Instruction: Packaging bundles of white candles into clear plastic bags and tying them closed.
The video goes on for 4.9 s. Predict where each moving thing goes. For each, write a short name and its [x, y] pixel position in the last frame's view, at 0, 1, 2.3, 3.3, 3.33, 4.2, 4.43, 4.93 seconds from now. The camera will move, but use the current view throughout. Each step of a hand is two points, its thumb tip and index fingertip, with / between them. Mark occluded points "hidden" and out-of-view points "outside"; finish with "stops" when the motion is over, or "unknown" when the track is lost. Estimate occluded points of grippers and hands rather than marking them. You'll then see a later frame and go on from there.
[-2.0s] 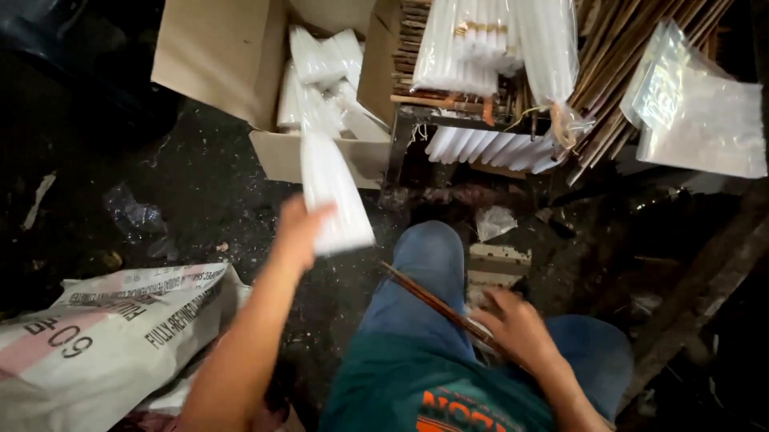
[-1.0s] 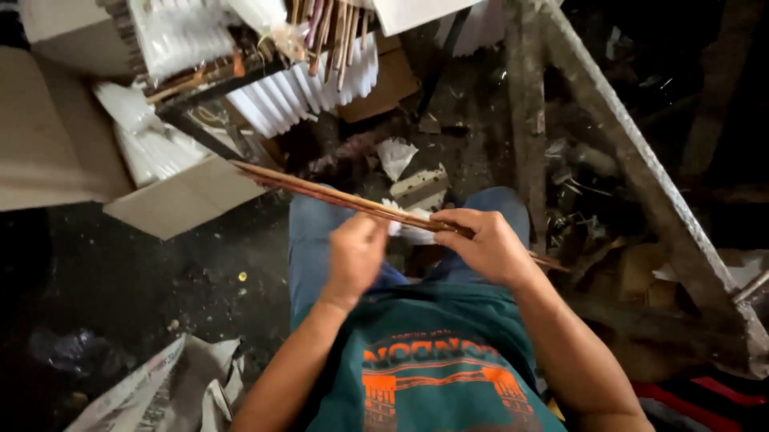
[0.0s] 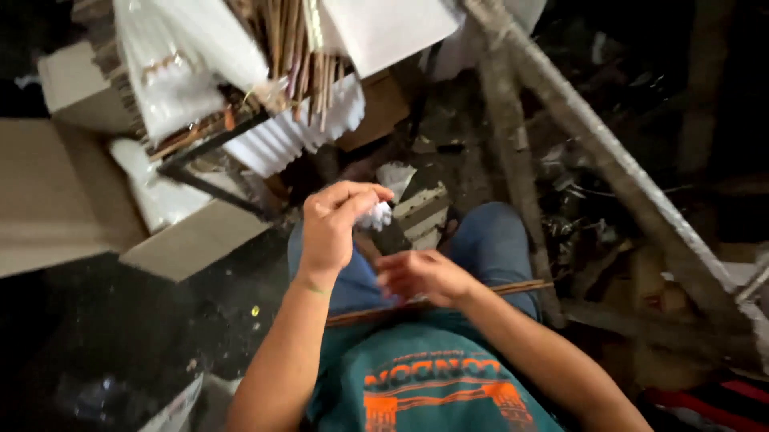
bundle of white candles with string loop: [374, 216] [427, 182] stops
left hand: [381, 195]/[388, 195] [393, 285]/[402, 285] outside/[255, 2] outside outside outside outside outside
right hand: [406, 255]/[378, 267] [447, 169]/[404, 158] [431, 175]/[403, 173] [424, 176]/[414, 172] [425, 175]/[415, 172] [428, 173]/[402, 181] stops

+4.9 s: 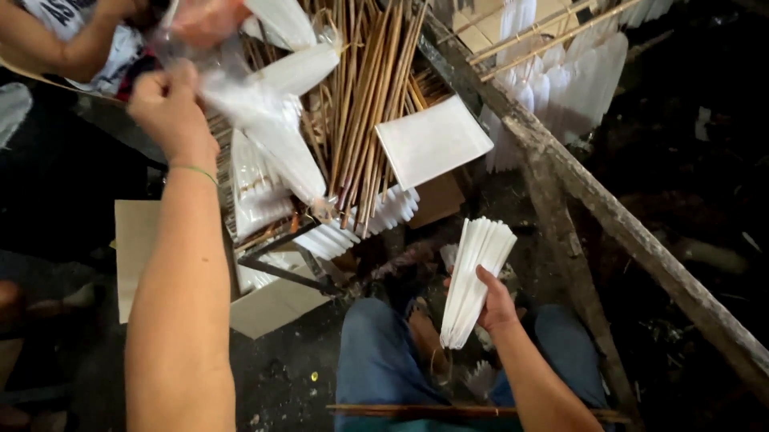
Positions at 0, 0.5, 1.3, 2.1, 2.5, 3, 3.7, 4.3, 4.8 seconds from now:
bundle of white candles with string loop: [476, 280] [472, 276] [474, 285] [455, 328] [451, 326] [450, 319] [445, 326] [453, 344] [448, 345]
clear plastic bag: [234, 84] [235, 62] [256, 174] [378, 328] [417, 358] [416, 339] [413, 342] [401, 346] [395, 339]
left hand: [189, 69]/[189, 82] [181, 62]/[192, 61] [228, 221]/[221, 214] [357, 325]/[365, 330] [416, 335]/[417, 345] [434, 360]/[408, 317] [430, 372]/[409, 338] [385, 341]/[387, 343] [366, 343]/[379, 321]
right hand: [479, 268]/[455, 270] [478, 268]/[456, 268] [483, 275]/[452, 271] [476, 318]/[421, 303] [468, 315]/[424, 298] [448, 313]/[436, 295] [436, 315]/[441, 294] [473, 337]/[422, 331] [456, 351]/[421, 331]

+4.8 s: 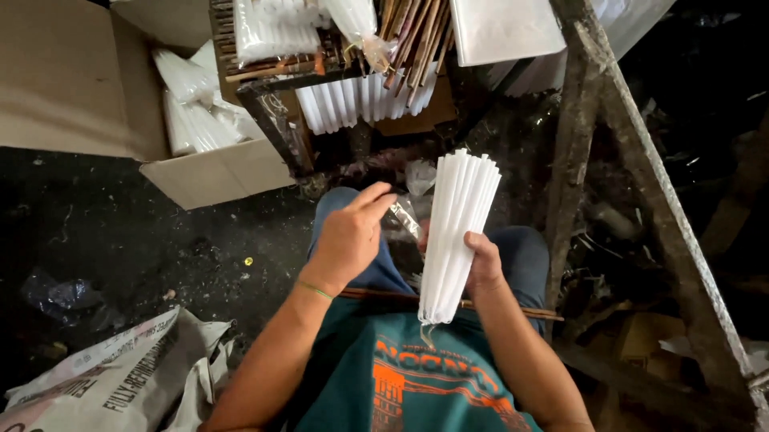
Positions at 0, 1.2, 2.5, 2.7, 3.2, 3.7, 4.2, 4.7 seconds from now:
bundle of white candles with string loop: [457, 234] [444, 285] [349, 235] [339, 214] [357, 203] [356, 193] [336, 210] [334, 228]
clear plastic bag: [405, 220] [417, 198] [350, 238] [343, 219] [355, 202] [357, 180] [328, 191] [327, 218]
left hand: [373, 217]/[392, 198] [408, 237]/[434, 212] [339, 244]/[331, 208] [332, 240]/[324, 189] [339, 231]/[334, 170] [372, 247]/[356, 209] [360, 257]/[343, 229] [350, 237]/[339, 210]
right hand: [469, 238]/[425, 218] [424, 274]/[421, 263] [366, 220]/[357, 205] [375, 210]/[356, 188] [387, 215]/[386, 168] [354, 216]/[368, 182] [341, 260]/[343, 239] [355, 216]/[359, 204]

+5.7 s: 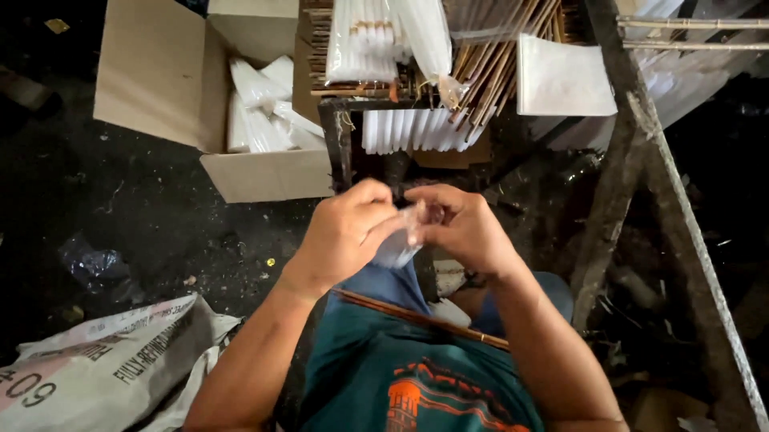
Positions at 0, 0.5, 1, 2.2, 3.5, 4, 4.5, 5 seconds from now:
bundle of white candles with string loop: [396, 240] [387, 234] [385, 245] [378, 223] [407, 213] [411, 213] [416, 212] [420, 212]
clear plastic bag: [396, 238] [387, 236] [386, 248] [378, 225] [406, 214] [410, 214] [415, 214] [419, 214]
left hand: [402, 214]/[396, 221] [397, 286]/[397, 290] [406, 262]/[403, 259] [365, 279]/[368, 294] [377, 240]/[374, 261] unknown
right hand: [406, 239]/[414, 207] [415, 289]/[401, 286] [403, 304]/[394, 305] [402, 294]/[399, 292] [444, 234]/[440, 228] [430, 222]/[426, 220] [426, 223]/[423, 227] [446, 242]/[443, 240]

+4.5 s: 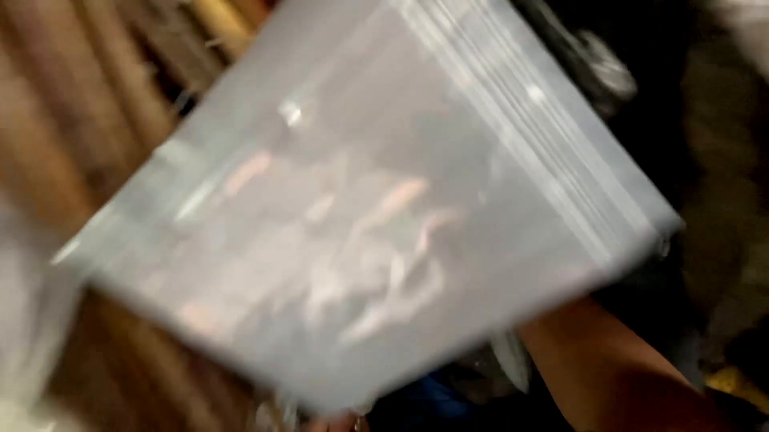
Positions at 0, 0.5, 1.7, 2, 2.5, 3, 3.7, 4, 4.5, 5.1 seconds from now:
bundle of white candles with string loop: [372, 332] [376, 335] [367, 330] [369, 350] [373, 428] outside outside outside outside outside
clear plastic bag: [373, 335] [377, 337] [367, 332] [369, 353] [374, 430] outside outside outside outside outside
yellow rubber band: hidden hidden hidden [442, 188] [446, 346] outside outside outside outside outside
right hand: [418, 188]/[418, 188] [458, 181]/[454, 178] [433, 185]/[438, 185] [437, 201]/[441, 196] [450, 350]/[451, 338] outside outside outside outside outside

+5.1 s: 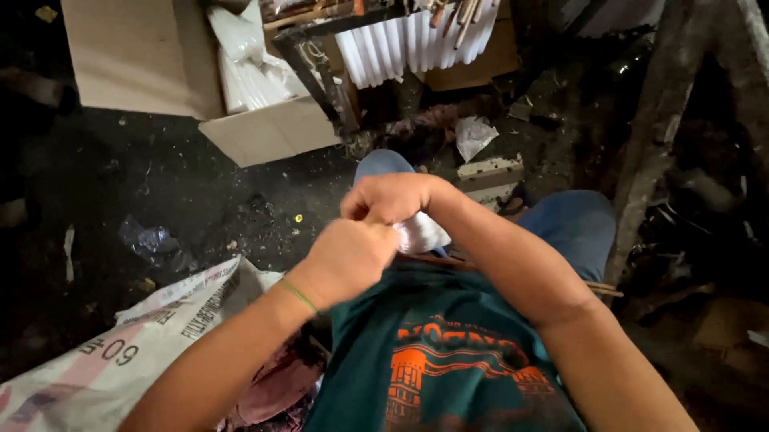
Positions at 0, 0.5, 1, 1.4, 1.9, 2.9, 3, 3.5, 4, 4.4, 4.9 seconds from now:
bundle of white candles with string loop: [417, 232] [374, 205] [340, 198] [363, 210] [367, 223] [370, 220] [370, 220] [381, 212] [381, 212] [384, 209] [369, 204]
clear plastic bag: [415, 232] [370, 203] [337, 197] [358, 206] [367, 223] [368, 217] [368, 218] [380, 209] [381, 209] [384, 207] [368, 200]
yellow rubber band: [377, 249] [361, 234] [357, 231] [362, 197] [371, 182] [389, 150] [391, 149] [385, 135] [385, 159] [384, 178] [353, 174]
left hand: [383, 240]/[377, 251] [354, 201]/[354, 213] [338, 209]/[338, 217] [355, 226]/[353, 243] [345, 196]/[347, 210] [353, 200]/[343, 191] [347, 198]/[347, 193] [369, 185]/[372, 189] [373, 185]/[377, 192] [382, 187]/[385, 183] [348, 174]/[348, 176]
right hand: [359, 227]/[352, 233] [382, 231]/[373, 216] [345, 212]/[348, 215] [366, 174]/[373, 180] [349, 191]/[351, 190] [355, 178]/[359, 182] [353, 176]/[357, 181] [376, 190]/[379, 192] [384, 187]/[377, 190] [393, 173]/[399, 194] [371, 210]/[370, 207]

